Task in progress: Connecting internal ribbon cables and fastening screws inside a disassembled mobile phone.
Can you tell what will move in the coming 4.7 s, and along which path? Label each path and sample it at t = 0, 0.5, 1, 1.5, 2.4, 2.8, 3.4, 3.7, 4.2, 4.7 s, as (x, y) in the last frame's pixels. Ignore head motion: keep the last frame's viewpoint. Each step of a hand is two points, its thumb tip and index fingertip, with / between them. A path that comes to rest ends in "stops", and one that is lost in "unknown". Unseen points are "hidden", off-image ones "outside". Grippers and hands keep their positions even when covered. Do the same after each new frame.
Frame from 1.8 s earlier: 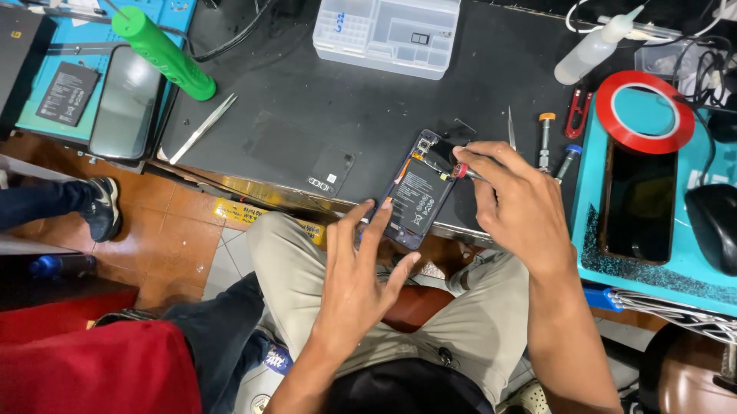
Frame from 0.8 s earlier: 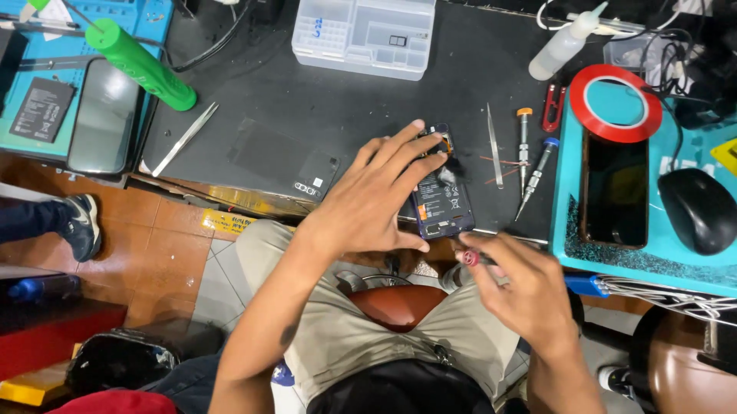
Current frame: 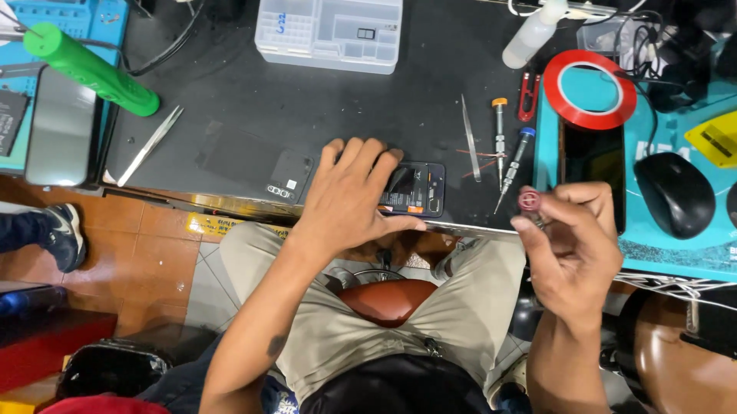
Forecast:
opened dark blue smartphone: (391, 187) (385, 179) (384, 176) (384, 168) (384, 176) stops
red-capped precision screwdriver: (533, 208) (472, 182) (475, 176) (496, 175) (440, 229) (437, 233) (488, 167) (499, 175) (498, 176) (510, 165)
left hand: (428, 225)/(394, 158) (413, 211)/(391, 147) (421, 222)/(399, 175) (413, 187)/(405, 186) (397, 230)/(391, 243) (393, 233)/(394, 249) (352, 108)/(335, 117) (364, 96)/(359, 98) (359, 102)/(354, 111) (370, 42)/(365, 45)
right hand: (517, 219)/(535, 200) (459, 189)/(511, 183) (465, 182)/(521, 176) (486, 175)/(542, 182) (473, 212)/(440, 195) (469, 207)/(440, 197) (476, 165)/(494, 165) (488, 176)/(501, 175) (487, 173)/(500, 175) (496, 172)/(508, 155)

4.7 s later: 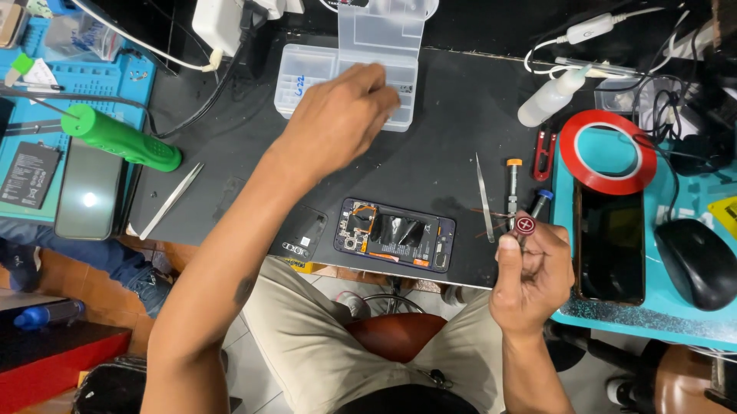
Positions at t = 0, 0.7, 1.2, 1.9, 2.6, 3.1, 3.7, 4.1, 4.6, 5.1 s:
red-capped precision screwdriver: (524, 232) (517, 231) (515, 232) (519, 231) (449, 242) (446, 299) (457, 306) (486, 255) (479, 266) (459, 272)
left hand: (386, 107)/(381, 109) (387, 78)/(398, 88) (371, 82)/(383, 90) (380, 92)/(373, 84) (340, 250)/(339, 244) (352, 275)/(351, 266) (382, 264)/(366, 272) (432, 287)/(417, 276) (410, 275)/(416, 270) (407, 276)/(415, 273)
right hand: (510, 239)/(522, 222) (506, 239)/(514, 223) (504, 238)/(512, 224) (504, 238)/(520, 222) (429, 236)/(478, 231) (439, 310)/(520, 325) (428, 290)/(425, 292) (467, 257)/(526, 273) (461, 271)/(516, 279) (443, 279)/(466, 283)

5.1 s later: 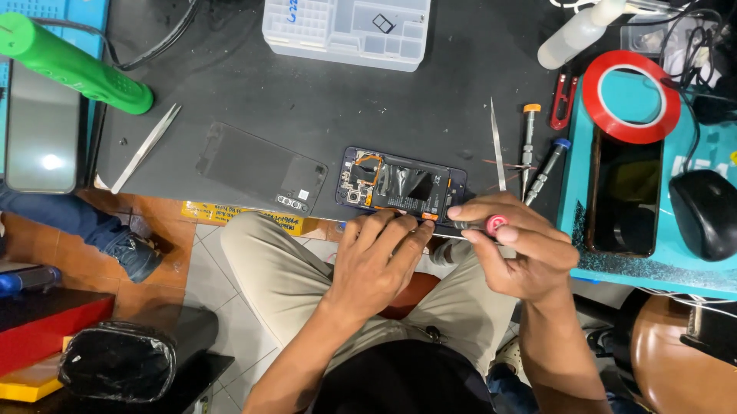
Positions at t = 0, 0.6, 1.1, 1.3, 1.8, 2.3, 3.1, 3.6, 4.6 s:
red-capped precision screwdriver: (480, 225) (472, 235) (477, 231) (472, 229) (487, 188) (384, 102) (400, 131) (437, 202) (416, 210)
left hand: (418, 232)/(427, 229) (417, 233)/(428, 230) (423, 234)/(428, 231) (422, 238)/(427, 231) (400, 233)/(390, 221) (367, 216)/(347, 203) (335, 192)/(327, 185) (372, 207)/(362, 209) (358, 210)/(354, 212)
right hand: (460, 234)/(491, 236) (447, 241)/(482, 245) (446, 230)/(486, 247) (448, 236)/(480, 239) (457, 196)/(515, 181) (374, 114)/(412, 98) (392, 138)/(446, 125) (415, 206)/(505, 206) (401, 212)/(458, 198)

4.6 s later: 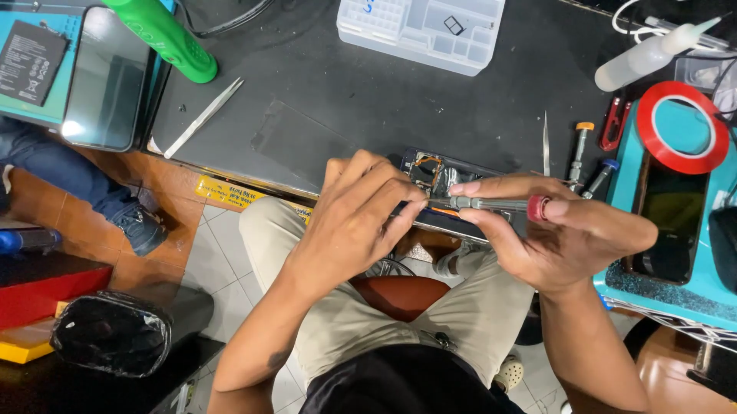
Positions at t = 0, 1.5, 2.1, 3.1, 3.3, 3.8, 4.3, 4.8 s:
opened dark blue smartphone: (458, 195) (452, 191) (453, 191) (453, 188) (447, 189) stops
red-capped precision screwdriver: (489, 204) (468, 182) (453, 179) (453, 178) (448, 175) (450, 180) (443, 219) (429, 218)
left hand: (422, 199)/(414, 202) (398, 227)/(424, 200) (397, 229)/(423, 201) (381, 213)/(396, 174) (386, 205)/(390, 194) (377, 195)/(403, 176) (390, 198)/(389, 189) (387, 196)/(391, 190)
right hand: (466, 206)/(546, 195) (455, 191)/(498, 173) (441, 194)/(473, 179) (438, 194)/(469, 175) (440, 191)/(473, 170) (436, 195)/(467, 174) (414, 236)/(420, 184) (430, 211)/(419, 187)

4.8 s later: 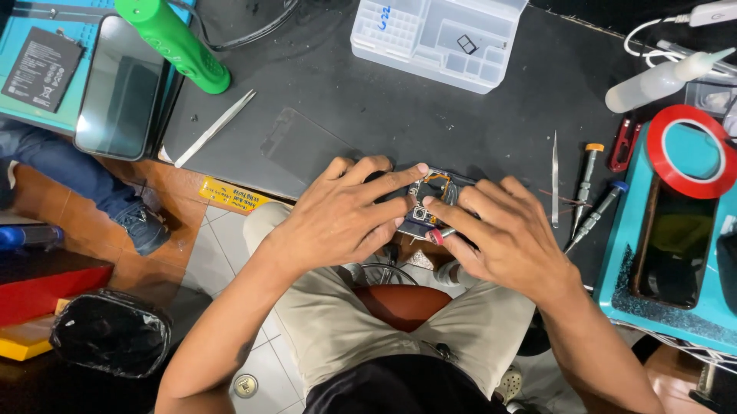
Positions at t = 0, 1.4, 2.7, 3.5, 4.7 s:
opened dark blue smartphone: (454, 205) (465, 208) (471, 209) stops
red-capped precision screwdriver: (439, 235) (449, 278) (592, 210) (613, 219) (634, 61)
left hand: (398, 213)/(402, 206) (406, 214)/(406, 205) (404, 211)/(408, 191) (423, 20)/(430, 45) (495, 66)/(486, 61)
right hand: (440, 227)/(429, 203) (451, 237)/(434, 231) (579, 233)/(591, 218) (592, 224)/(619, 211) (588, 67)/(668, 56)

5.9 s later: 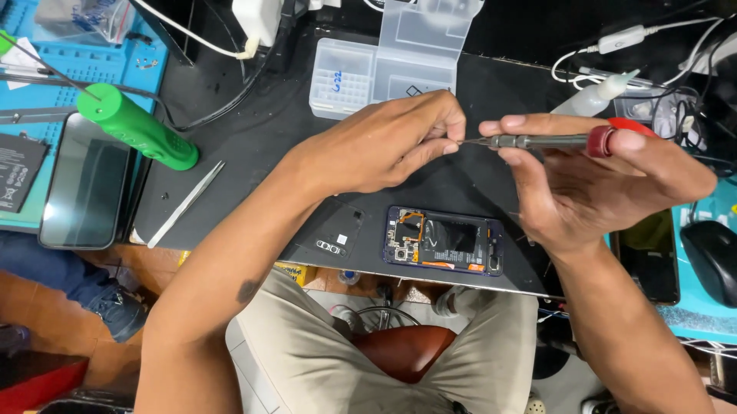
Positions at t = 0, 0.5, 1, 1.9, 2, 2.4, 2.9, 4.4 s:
red-capped precision screwdriver: (539, 141) (547, 147) (507, 207) (435, 261) (434, 261) (407, 266) (412, 261) (467, 244)
left hand: (449, 147)/(445, 141) (457, 150)/(452, 145) (442, 125)/(439, 109) (421, 99)/(408, 88) (422, 99)/(408, 89) (421, 102)/(408, 95) (421, 104)/(407, 95) (414, 97)/(397, 90)
right hand: (511, 134)/(623, 136) (597, 151)/(507, 141) (483, 209)/(551, 194) (420, 267)/(467, 259) (418, 269)/(466, 259) (395, 270)/(418, 270) (409, 271)/(429, 264) (451, 241)/(513, 258)

